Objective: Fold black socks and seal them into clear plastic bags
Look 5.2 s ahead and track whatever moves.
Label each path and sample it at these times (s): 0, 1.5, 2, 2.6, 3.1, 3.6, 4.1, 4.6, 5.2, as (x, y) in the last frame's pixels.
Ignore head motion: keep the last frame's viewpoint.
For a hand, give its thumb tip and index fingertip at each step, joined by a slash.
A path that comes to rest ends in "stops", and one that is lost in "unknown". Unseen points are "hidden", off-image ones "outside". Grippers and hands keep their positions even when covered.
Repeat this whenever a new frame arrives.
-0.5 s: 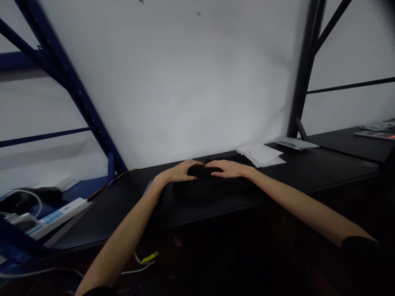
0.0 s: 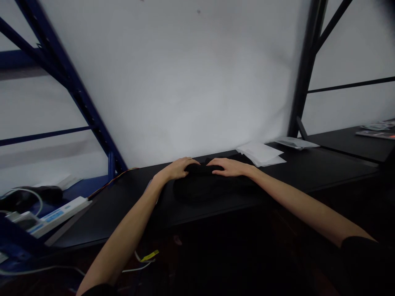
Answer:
black socks: (201, 169) (212, 161) (221, 162) (226, 163) (227, 162) (219, 165) (217, 162) (213, 158) (230, 162)
left hand: (186, 172)/(201, 165) (210, 151)/(218, 153) (214, 161)/(226, 156) (224, 164)/(228, 152) (226, 162)/(228, 159) (215, 160)/(209, 162) (215, 166)/(207, 157) (215, 156)/(207, 150) (234, 166)/(235, 154)
right hand: (213, 173)/(206, 167) (216, 174)/(212, 171) (221, 169)/(219, 166) (224, 154)/(218, 154) (227, 166)/(221, 162) (228, 168)/(222, 163) (228, 155)/(223, 157) (226, 167)/(223, 169) (240, 140)/(241, 149)

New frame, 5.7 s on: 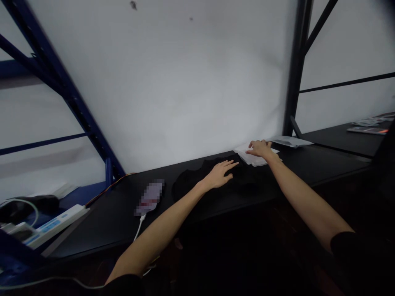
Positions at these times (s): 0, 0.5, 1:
black socks: (231, 171) (232, 172) (224, 162)
clear plastic bag: (256, 154) (256, 153) (244, 149)
left hand: (232, 175)/(239, 163) (236, 177)/(241, 165) (227, 160)/(231, 154)
right hand: (246, 151)/(250, 148) (248, 155)/(250, 154) (244, 141)/(243, 141)

